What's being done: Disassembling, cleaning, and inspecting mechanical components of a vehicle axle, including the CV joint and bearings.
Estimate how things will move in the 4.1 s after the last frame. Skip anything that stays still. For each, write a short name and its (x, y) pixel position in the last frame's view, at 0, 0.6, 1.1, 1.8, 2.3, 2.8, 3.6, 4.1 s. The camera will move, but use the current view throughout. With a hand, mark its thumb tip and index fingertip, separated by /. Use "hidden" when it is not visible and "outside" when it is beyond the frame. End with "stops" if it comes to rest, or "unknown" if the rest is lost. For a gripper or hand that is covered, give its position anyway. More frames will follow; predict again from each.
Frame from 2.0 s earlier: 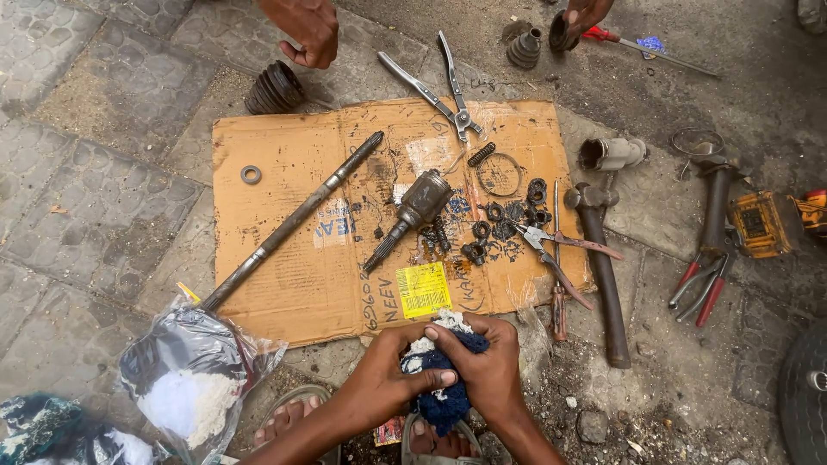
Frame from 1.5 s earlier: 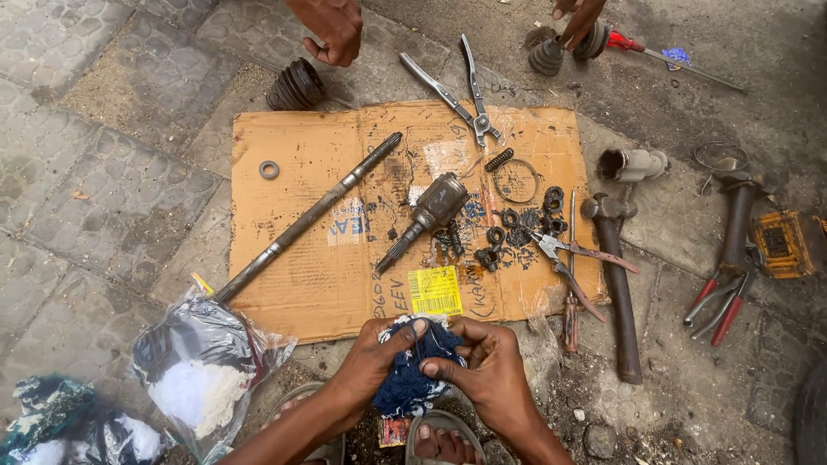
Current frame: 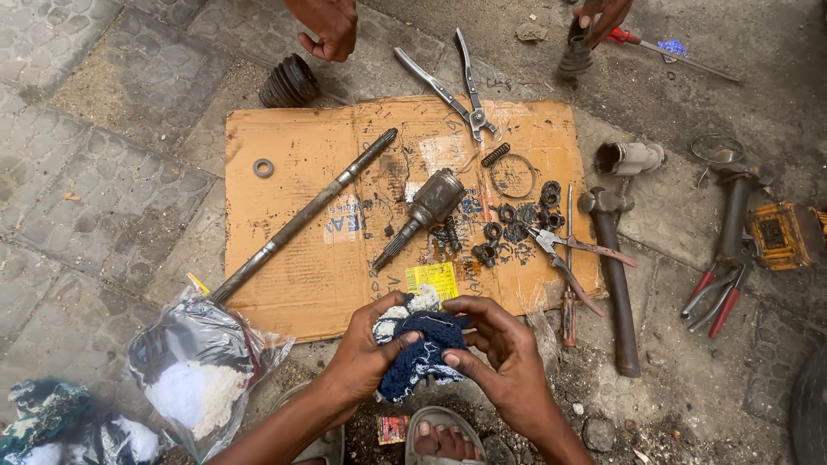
blue and white rag: (420, 344) (434, 340) (397, 314) (423, 334) (407, 332) (425, 285) (419, 299) (420, 300)
left hand: (419, 339)/(397, 299) (424, 332)/(426, 304) (396, 292)/(390, 305) (429, 330)/(428, 310) (405, 321)/(409, 314) (418, 301)/(396, 249) (413, 305)/(415, 308) (407, 304)/(416, 310)
right hand: (445, 353)/(447, 309) (439, 339)/(451, 325) (424, 360)/(436, 293) (489, 357)/(457, 293) (422, 351)/(406, 280) (507, 318)/(468, 256) (461, 331)/(469, 294) (463, 332)/(480, 300)

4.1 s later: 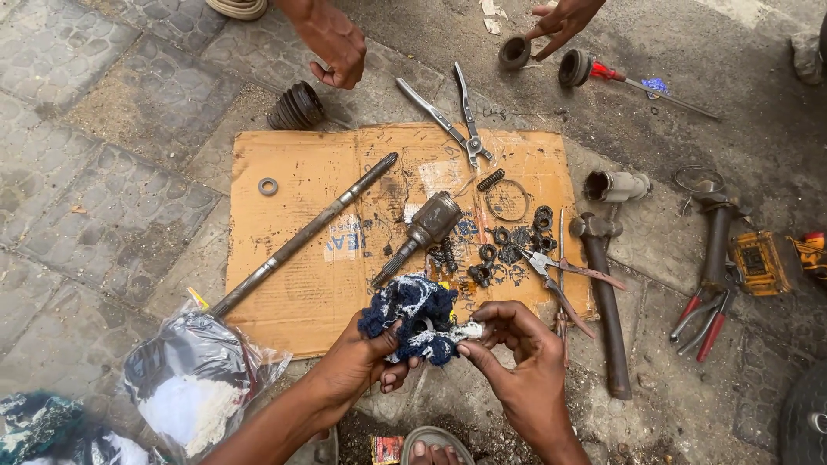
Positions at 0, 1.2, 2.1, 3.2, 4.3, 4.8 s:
blue and white rag: (416, 319) (379, 316) (397, 358) (409, 386) (425, 357) (386, 328)
steel bearing roller ring: hidden (471, 325) (406, 325) (437, 345) hidden hidden
left hand: (404, 323)/(412, 330) (383, 304)/(378, 308) (393, 294)/(395, 308) (441, 349)/(452, 352) (404, 366)/(461, 317) (404, 315)/(402, 307)
right hand: (458, 351)/(474, 320) (470, 333)/(468, 328) (418, 370)/(413, 331) (457, 361)/(447, 354) (470, 355)/(431, 346) unknown

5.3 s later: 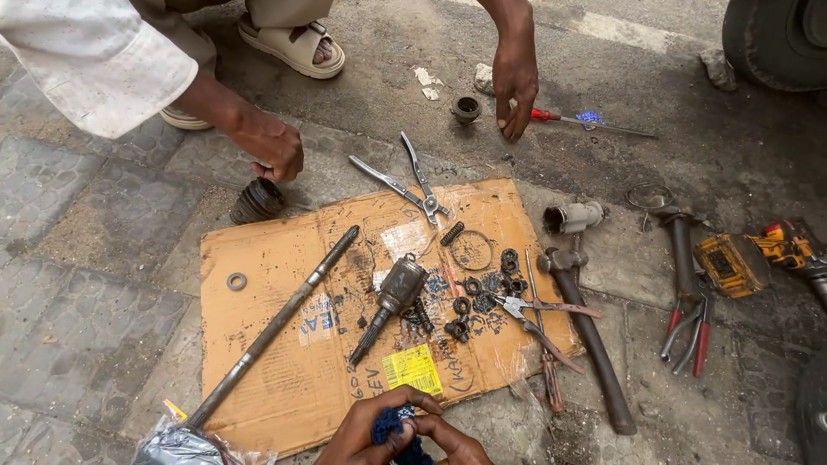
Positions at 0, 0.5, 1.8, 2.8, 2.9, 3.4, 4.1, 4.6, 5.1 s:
blue and white rag: (398, 434) (381, 456) (379, 463) (402, 434) (400, 452) outside (374, 428) (373, 443) (376, 432)
steel bearing roller ring: hidden hidden (383, 419) (416, 407) (414, 420) (416, 427) (418, 436) (408, 431) (395, 416)
left hand: (414, 420)/(430, 408) (404, 453)/(411, 408) (370, 402)/(395, 385) (413, 431)/(412, 377) (428, 454)/(420, 393) outside (369, 402)/(387, 370) (402, 432)/(404, 399) (396, 419)/(385, 402)
right hand: (421, 449)/(406, 422) outside/(411, 433) (451, 416)/(451, 385) (431, 419)/(429, 397) (429, 426)/(421, 408) (415, 456)/(413, 436) (429, 438)/(424, 421) (414, 450)/(396, 426) (420, 443)/(439, 442)

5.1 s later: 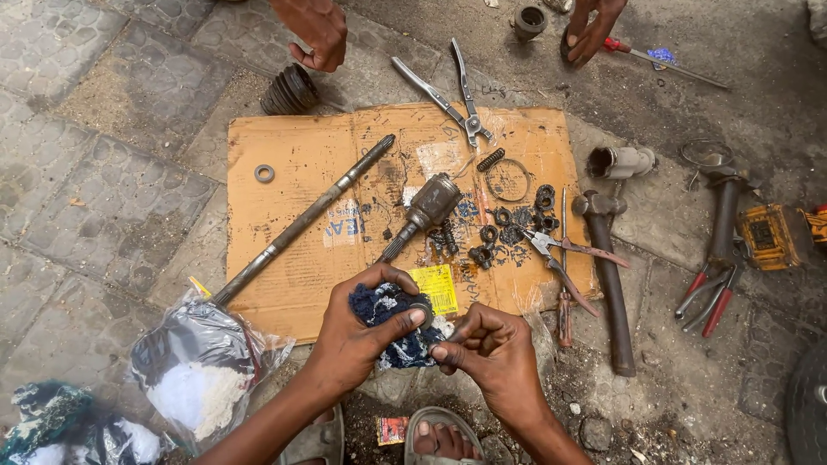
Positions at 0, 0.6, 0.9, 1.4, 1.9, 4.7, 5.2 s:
blue and white rag: (398, 325) (405, 326) (430, 344) (410, 338) (422, 338) (409, 388) (414, 380)
steel bearing roller ring: (421, 314) (405, 303) (438, 316) (427, 325) (439, 313) (261, 165) (262, 163)
left hand: (422, 316)/(412, 300) (415, 302)/(411, 289) (453, 321)/(452, 310) (433, 313)/(432, 300) (441, 302)/(431, 305) (262, 174)/(255, 163) (261, 175)/(255, 156)
right hand: (438, 344)/(457, 346) (442, 338)/(443, 340) (448, 322)/(451, 317) (433, 348)/(435, 336) (421, 369)/(415, 358) (474, 375)/(450, 367) (479, 365)/(447, 361)

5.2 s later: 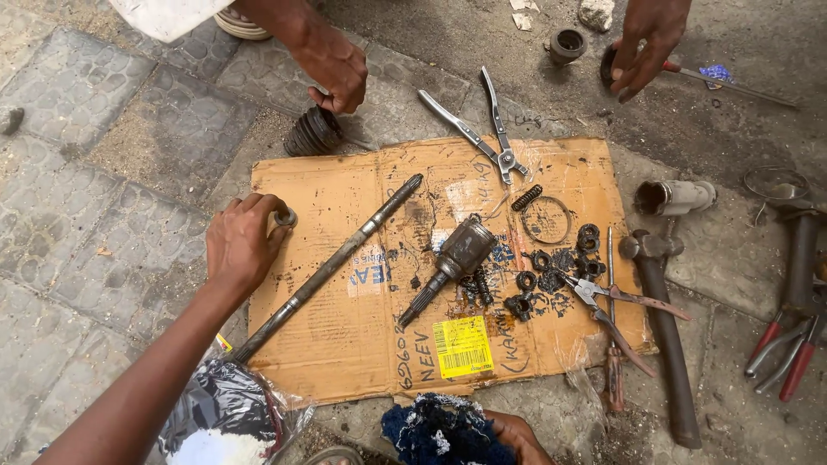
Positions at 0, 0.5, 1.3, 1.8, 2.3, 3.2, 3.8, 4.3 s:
blue and white rag: (442, 433) (449, 457) (425, 412) (425, 398) (461, 360) (462, 387) (459, 412) (472, 407)
steel bearing roller ring: (540, 260) (540, 260) (546, 258) (546, 259) (503, 339) hidden hidden hidden
left hand: (285, 230)/(278, 211) outside/(490, 406) (429, 406)/(427, 366) (429, 392)/(416, 350) (425, 341)/(428, 322) (462, 387)/(464, 362) (470, 401)/(473, 393) (481, 412)/(469, 400)
right hand: (512, 421)/(478, 411) (481, 452)/(476, 413) (557, 269)/(553, 260) (555, 271)/(558, 260) (519, 367)/(514, 347) (491, 400)/(491, 350) (482, 402)/(486, 402) (514, 392)/(494, 378)

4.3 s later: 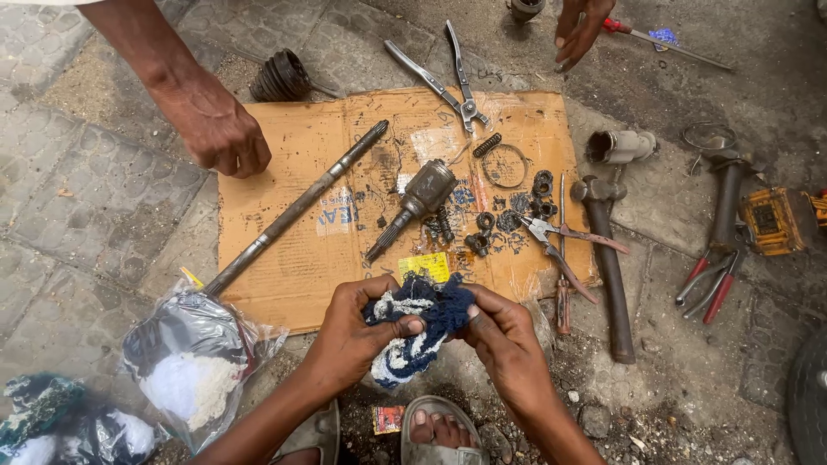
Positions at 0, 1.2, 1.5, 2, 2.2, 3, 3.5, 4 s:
blue and white rag: (419, 325) (419, 335) (422, 341) (426, 339) (414, 337) (417, 330) (409, 345) (424, 360)
left hand: (427, 328)/(416, 320) (430, 323)/(408, 304) (427, 320)/(424, 307) (430, 350)/(428, 326) (419, 339)/(416, 318) (419, 341)/(407, 312) (424, 330)/(418, 304) (450, 363)/(450, 321)
right hand: (457, 310)/(439, 299) (414, 358)/(417, 317) (427, 349)/(422, 328) (446, 318)/(435, 323) (461, 318)/(439, 311) (443, 318)/(448, 291) (419, 363)/(428, 321) (438, 329)/(431, 351)

